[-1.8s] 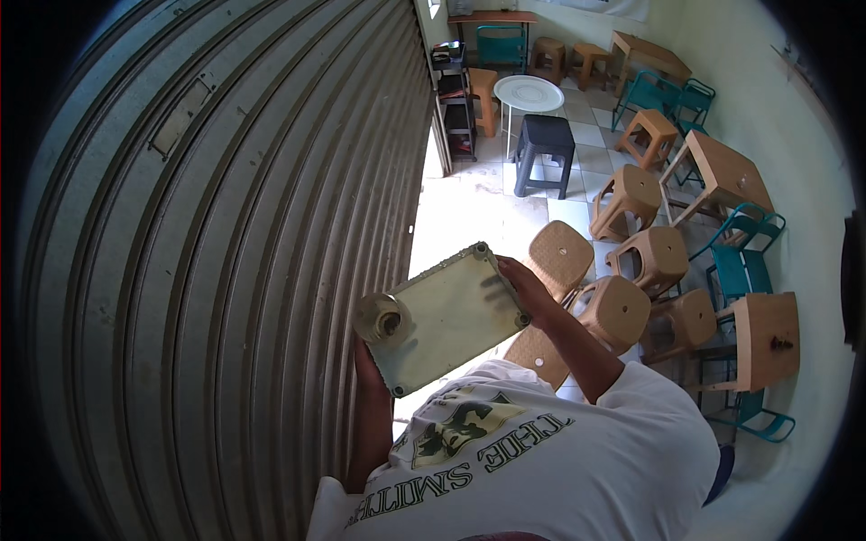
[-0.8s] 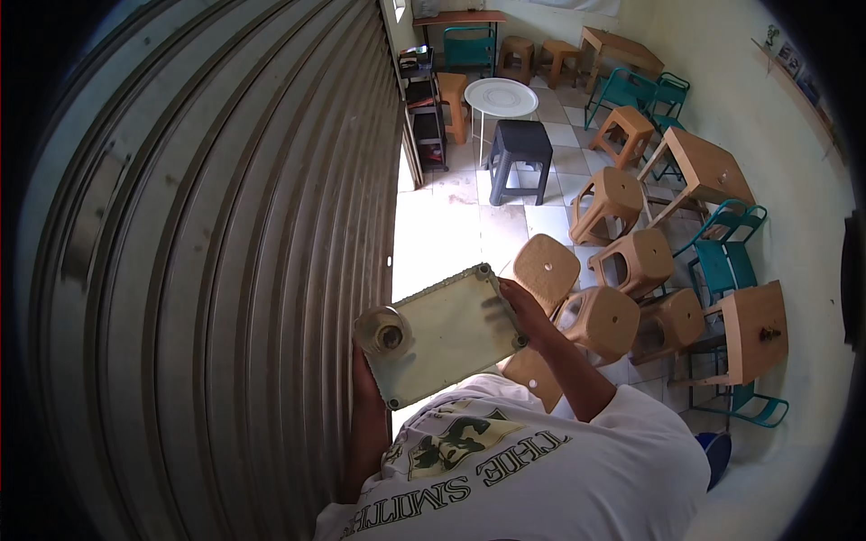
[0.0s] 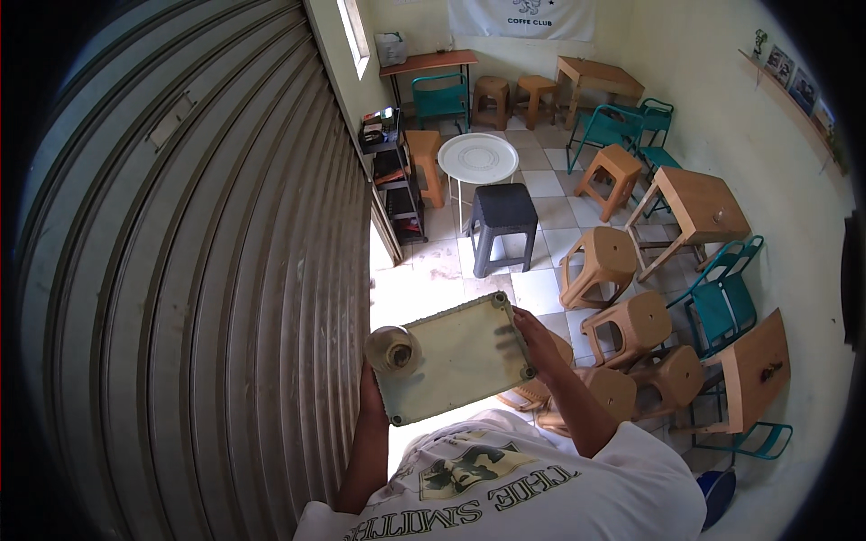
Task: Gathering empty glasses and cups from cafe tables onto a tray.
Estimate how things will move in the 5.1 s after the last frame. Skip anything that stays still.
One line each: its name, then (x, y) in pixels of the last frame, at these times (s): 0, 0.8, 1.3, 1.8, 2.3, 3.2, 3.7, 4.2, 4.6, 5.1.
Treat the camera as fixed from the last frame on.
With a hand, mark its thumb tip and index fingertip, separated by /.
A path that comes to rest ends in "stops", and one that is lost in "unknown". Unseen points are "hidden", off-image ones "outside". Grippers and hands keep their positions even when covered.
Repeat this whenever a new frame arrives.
pale green rectangular tray: (453, 358) (422, 286) (407, 272) (422, 231) (488, 185) (567, 175) (587, 150) (599, 145) (613, 138) (623, 136)
clear plastic cup: (394, 352) (374, 282) (360, 273) (376, 229) (449, 169) (545, 146) (568, 123) (582, 121) (595, 116) (605, 115)
right hand: (517, 317)/(504, 312) (479, 242)/(469, 241) (456, 226)/(449, 227) (472, 196)/(465, 200) (541, 174)/(537, 176) (619, 191)/(615, 191) (635, 164)/(631, 165) (642, 161)/(639, 160) (652, 149)/(648, 149) (659, 145)/(654, 145)

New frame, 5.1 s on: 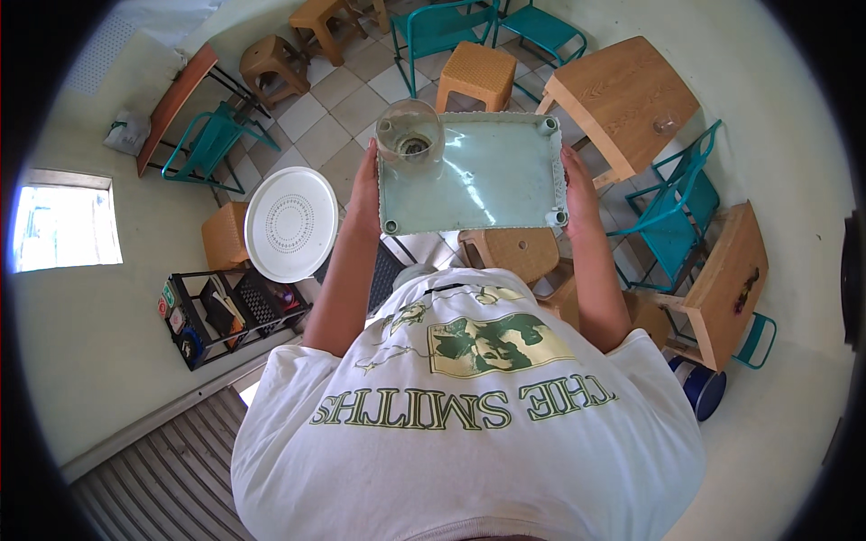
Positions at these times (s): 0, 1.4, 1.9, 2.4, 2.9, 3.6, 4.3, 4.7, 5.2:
pale green rectangular tray: (471, 173) (448, 65) (462, 67) (510, 78) (559, 77) (598, 92) (595, 99) (587, 108) (595, 105)
clear plastic cup: (410, 135) (409, 41) (429, 39) (482, 47) (538, 45) (581, 59) (585, 74) (576, 85) (582, 86)
left hand: (374, 141)/(407, 137) (379, 29)/(408, 35) (403, 27)/(430, 36) (463, 33)/(479, 45) (518, 36)/(531, 35) (577, 71)/(576, 51) (589, 74)/(590, 63) (576, 86)/(580, 75) (585, 88)/(586, 75)
right hand: (565, 150)/(551, 141) (527, 62)/(521, 60) (534, 68)/(533, 68) (571, 90)/(573, 93) (612, 100)/(613, 103) (640, 117)/(643, 122) (621, 133)/(627, 137) (615, 139)/(619, 142) (623, 132)/(627, 132)

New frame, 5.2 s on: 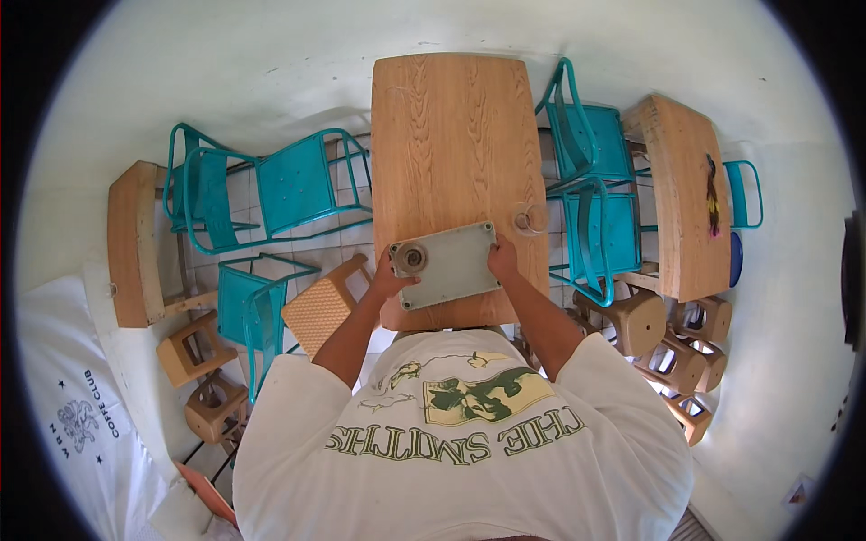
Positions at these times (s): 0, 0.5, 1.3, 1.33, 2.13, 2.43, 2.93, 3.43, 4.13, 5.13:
pale green rectangular tray: (445, 265) (448, 253) (452, 247) (452, 247) (452, 248) (454, 249) (454, 249) (454, 249) (456, 250) (459, 256)
clear plastic cup: (411, 258) (414, 248) (415, 244) (415, 244) (417, 240) (418, 242) (418, 242) (418, 242) (419, 248) (423, 250)
clear plastic cup: (528, 219) (528, 219) (528, 219) (528, 219) (486, 249) (488, 254) (490, 252) (492, 253) (494, 258) (498, 263)
left hand: (421, 279)/(401, 241) (423, 271)/(396, 236) (424, 314)/(408, 276) (424, 315)/(410, 276) (427, 314)/(418, 275) unknown
right hand: (494, 246)/(496, 234) (488, 232)/(495, 217) (533, 238)/(566, 216) (530, 234)/(563, 209) (487, 265)/(493, 228) (486, 270)/(490, 233) (492, 270)/(491, 230) (513, 219)/(520, 210) (499, 234)/(500, 223) (506, 238)/(505, 229)

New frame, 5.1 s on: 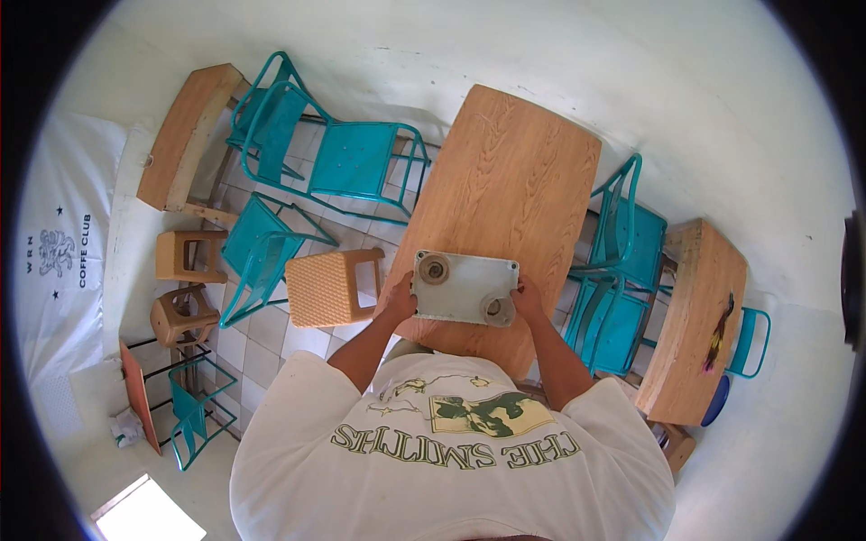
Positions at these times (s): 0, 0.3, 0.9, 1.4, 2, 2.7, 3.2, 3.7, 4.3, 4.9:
pale green rectangular tray: (464, 288) (465, 290) (448, 305) (400, 323) (312, 377) (273, 413) (253, 413) (251, 421) (229, 448) (210, 459)
clear plastic cup: (434, 269) (434, 270) (407, 288) (360, 311) (286, 366) (263, 413) (250, 420) (253, 433) (237, 456) (217, 464)
clear plastic cup: (497, 310) (500, 311) (493, 315) (462, 320) (365, 357) (306, 382) (276, 377) (265, 381) (232, 411) (215, 430)
left hand: (411, 295)/(410, 271) (413, 298)/(410, 272) (396, 325)/(385, 296) (361, 352)/(344, 326) (301, 404)/(282, 388) (287, 444)/(269, 435) (275, 448)/(260, 442) (280, 456)/(266, 453) (260, 476)/(249, 476) (238, 484)/(228, 480)
right hand: (512, 291)/(515, 282) (515, 290)/(517, 283) (505, 288)/(505, 279) (465, 285)/(466, 276) (361, 321)/(360, 310) (294, 351)/(293, 342) (264, 350)/(263, 341) (252, 360)/(249, 352) (222, 392)/(220, 384) (206, 411)/(205, 402)

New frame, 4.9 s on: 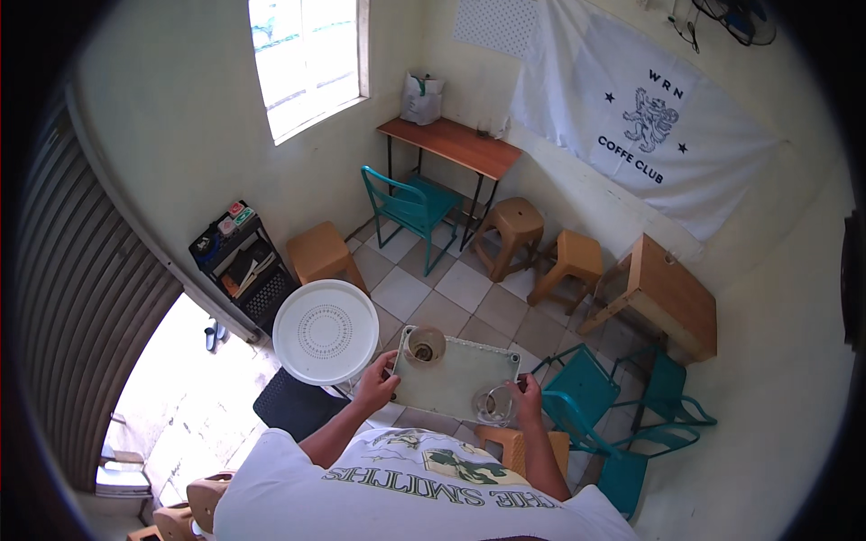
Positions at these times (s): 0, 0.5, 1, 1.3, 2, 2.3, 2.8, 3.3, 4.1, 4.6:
pale green rectangular tray: (456, 375) (469, 372) (495, 352) (521, 334) (546, 322) (558, 307) (568, 282) (563, 278) (592, 283) (606, 287)
clear plastic cup: (425, 346) (445, 336) (473, 317) (503, 297) (529, 287) (543, 273) (557, 250) (556, 249) (585, 256) (599, 259)
clear plastic cup: (494, 404) (500, 406) (519, 387) (545, 369) (568, 355) (578, 341) (585, 313) (574, 310) (603, 312) (618, 315)
left hand: (397, 378)/(398, 354) (412, 361)/(421, 340) (443, 335)/(451, 316) (470, 314)/(479, 296) (498, 303)/(507, 287) (515, 285)/(524, 272) (529, 257)/(538, 246) (528, 249)/(539, 242) (562, 255)/(570, 248) (577, 261)/(585, 253)
right hand: (507, 382)/(514, 380) (516, 388)/(523, 388) (536, 373)/(543, 374) (561, 354)/(565, 357) (583, 343)/(586, 345) (592, 331)/(594, 334) (600, 308)/(603, 311) (590, 308)/(593, 314) unknown

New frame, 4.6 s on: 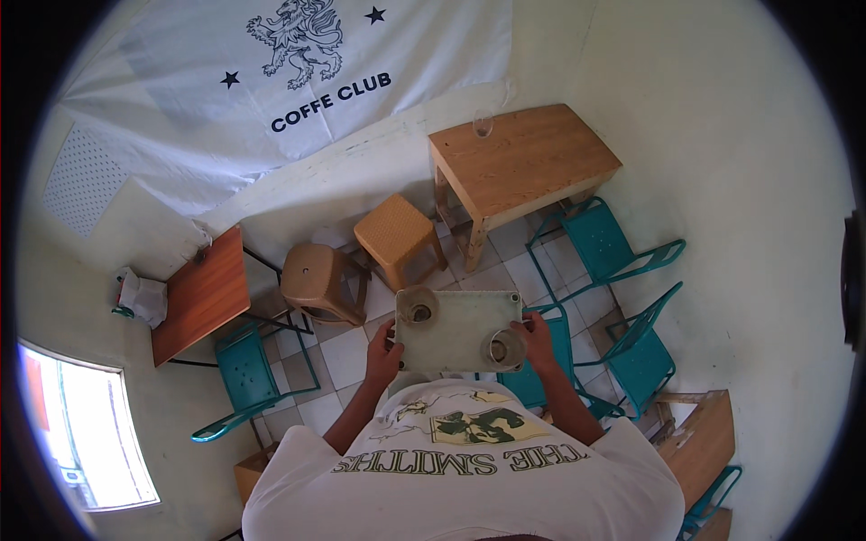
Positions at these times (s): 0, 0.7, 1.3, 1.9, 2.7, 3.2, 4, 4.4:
pale green rectangular tray: (459, 331) (462, 282) (448, 231) (456, 221) (498, 195) (498, 198) (489, 186) (488, 188)
clear plastic cup: (418, 307) (426, 257) (419, 206) (430, 195) (474, 175) (474, 183) (468, 172) (468, 175)
clear plastic cup: (503, 349) (504, 302) (485, 254) (488, 242) (528, 213) (527, 211) (514, 196) (511, 199)
left hand: (400, 347)/(397, 321) (404, 293)/(403, 269) (395, 234)/(398, 213) (405, 219)/(410, 201) (455, 190)/(456, 176) (459, 198)/(459, 184) (453, 180)/(455, 168) (451, 180)/(454, 170)
right hand: (514, 324)/(518, 319) (516, 280)/(520, 278) (499, 236)/(505, 236) (504, 226)/(509, 229) (537, 204)/(540, 206) (533, 200)/(535, 201) (521, 194)/(523, 194) (521, 198)/(523, 198)

